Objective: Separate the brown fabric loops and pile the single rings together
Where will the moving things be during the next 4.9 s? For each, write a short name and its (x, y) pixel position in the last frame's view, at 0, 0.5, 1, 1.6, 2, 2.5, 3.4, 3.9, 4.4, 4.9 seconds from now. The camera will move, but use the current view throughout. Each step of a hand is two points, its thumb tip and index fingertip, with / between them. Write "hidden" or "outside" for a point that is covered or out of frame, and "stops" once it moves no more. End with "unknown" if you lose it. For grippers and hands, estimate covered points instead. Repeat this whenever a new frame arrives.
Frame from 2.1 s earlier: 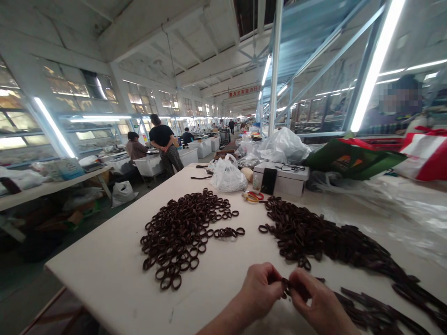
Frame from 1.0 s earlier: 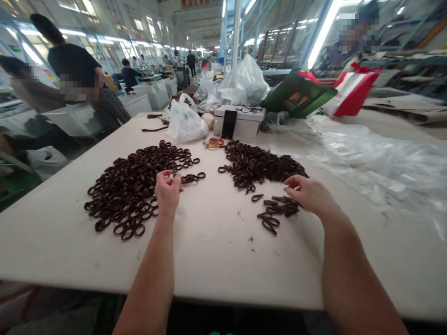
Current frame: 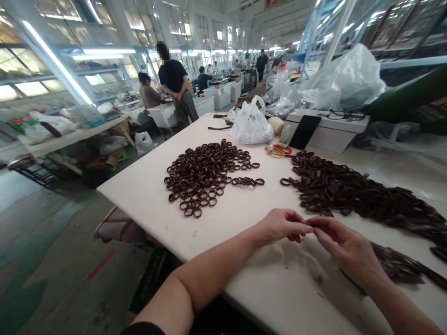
brown fabric loop: (309, 224) (305, 225) (310, 228) (305, 223) (302, 217) hidden hidden hidden hidden hidden
brown fabric loop: hidden hidden hidden hidden hidden (323, 221) (315, 221) (307, 221) (313, 231) (304, 231)
left hand: (316, 231)/(305, 227) (299, 224)/(298, 221) (306, 230)/(303, 230) (295, 224)/(295, 223) (291, 218)/(290, 215) (252, 181)/(243, 169) (320, 231)/(316, 226) (312, 233)/(306, 230) (310, 238)/(307, 234) (301, 230)/(299, 227)
right hand: (312, 229)/(308, 222) (316, 232)/(310, 229) (316, 231)/(316, 234) (317, 229)/(313, 226) (312, 219)/(308, 214) (335, 226)/(326, 220) (316, 225)/(309, 223) (311, 226)/(309, 213) (315, 230)/(311, 227) (309, 235)/(307, 239)

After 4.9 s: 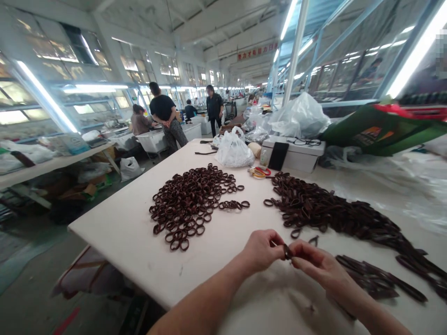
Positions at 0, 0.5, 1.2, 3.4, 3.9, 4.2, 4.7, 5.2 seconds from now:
brown fabric loop: (287, 252) (288, 245) (287, 241) hidden hidden hidden hidden hidden
brown fabric loop: hidden hidden hidden (297, 254) (288, 250) (294, 249) (283, 242) (225, 213)
left hand: (285, 252)/(283, 249) (279, 247)/(281, 245) (275, 242)/(276, 238) (301, 265)/(296, 257) (288, 249)/(285, 245) (289, 255)/(287, 250) (271, 237)/(271, 236) (251, 217)/(252, 206)
right hand: (290, 257)/(291, 261) (298, 252)/(296, 248) (295, 249)/(294, 244) unknown

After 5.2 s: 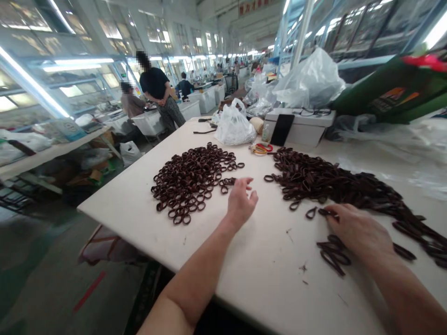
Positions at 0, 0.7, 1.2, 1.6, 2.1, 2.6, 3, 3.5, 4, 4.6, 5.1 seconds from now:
brown fabric loop: (326, 213) (290, 222) (287, 229) (289, 220) (291, 224) (287, 228) (288, 220) (288, 220) hidden hidden hidden
brown fabric loop: (311, 213) (311, 213) (311, 213) (311, 213) (311, 213) (311, 213) (311, 213) (312, 215) (312, 217) (290, 217) (291, 224)
left hand: (251, 195)/(252, 184) (285, 226)/(286, 223) (284, 227)/(286, 225) (293, 229)/(285, 223) (284, 227)/(283, 225) (285, 226)/(284, 223) (278, 221)/(278, 220) (280, 225)/(282, 222) (236, 185)/(223, 171) (294, 223)/(286, 221) (291, 232)/(288, 228)
right hand: (330, 217)/(326, 212) (293, 231)/(282, 214) (289, 239)/(278, 219) (294, 224)/(286, 222) (294, 225)/(295, 230) (295, 229)/(293, 233) (297, 224)/(291, 217) (296, 225)/(294, 223) (322, 215)/(308, 208) (298, 219)/(290, 216) (291, 225)/(286, 223)

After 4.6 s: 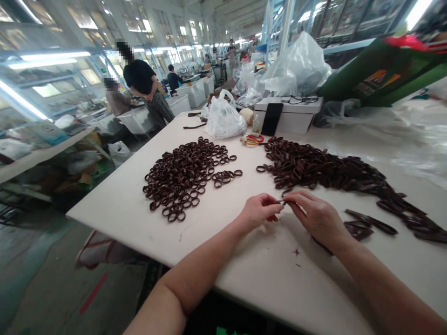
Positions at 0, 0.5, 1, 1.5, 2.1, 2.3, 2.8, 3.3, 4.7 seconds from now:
brown fabric loop: (283, 202) (283, 209) (278, 209) (282, 208) (282, 207) (287, 209) (292, 209) hidden hidden
brown fabric loop: hidden hidden hidden hidden hidden hidden hidden (355, 212) (287, 208)
left hand: (287, 207)/(279, 207) (284, 216)/(282, 213) (278, 210)/(277, 206) (276, 211)/(276, 209) (272, 209)/(272, 207) (279, 214)/(276, 213) (294, 217)/(282, 216) (227, 173)/(214, 164) (292, 212)/(279, 212)
right hand: (291, 203)/(283, 201) (284, 210)/(280, 209) (281, 213)/(282, 213) (286, 210)/(283, 207) (287, 208)/(283, 208) (287, 208)/(281, 208) (287, 207)/(279, 205) (352, 215)/(355, 211) (288, 209)/(285, 204)

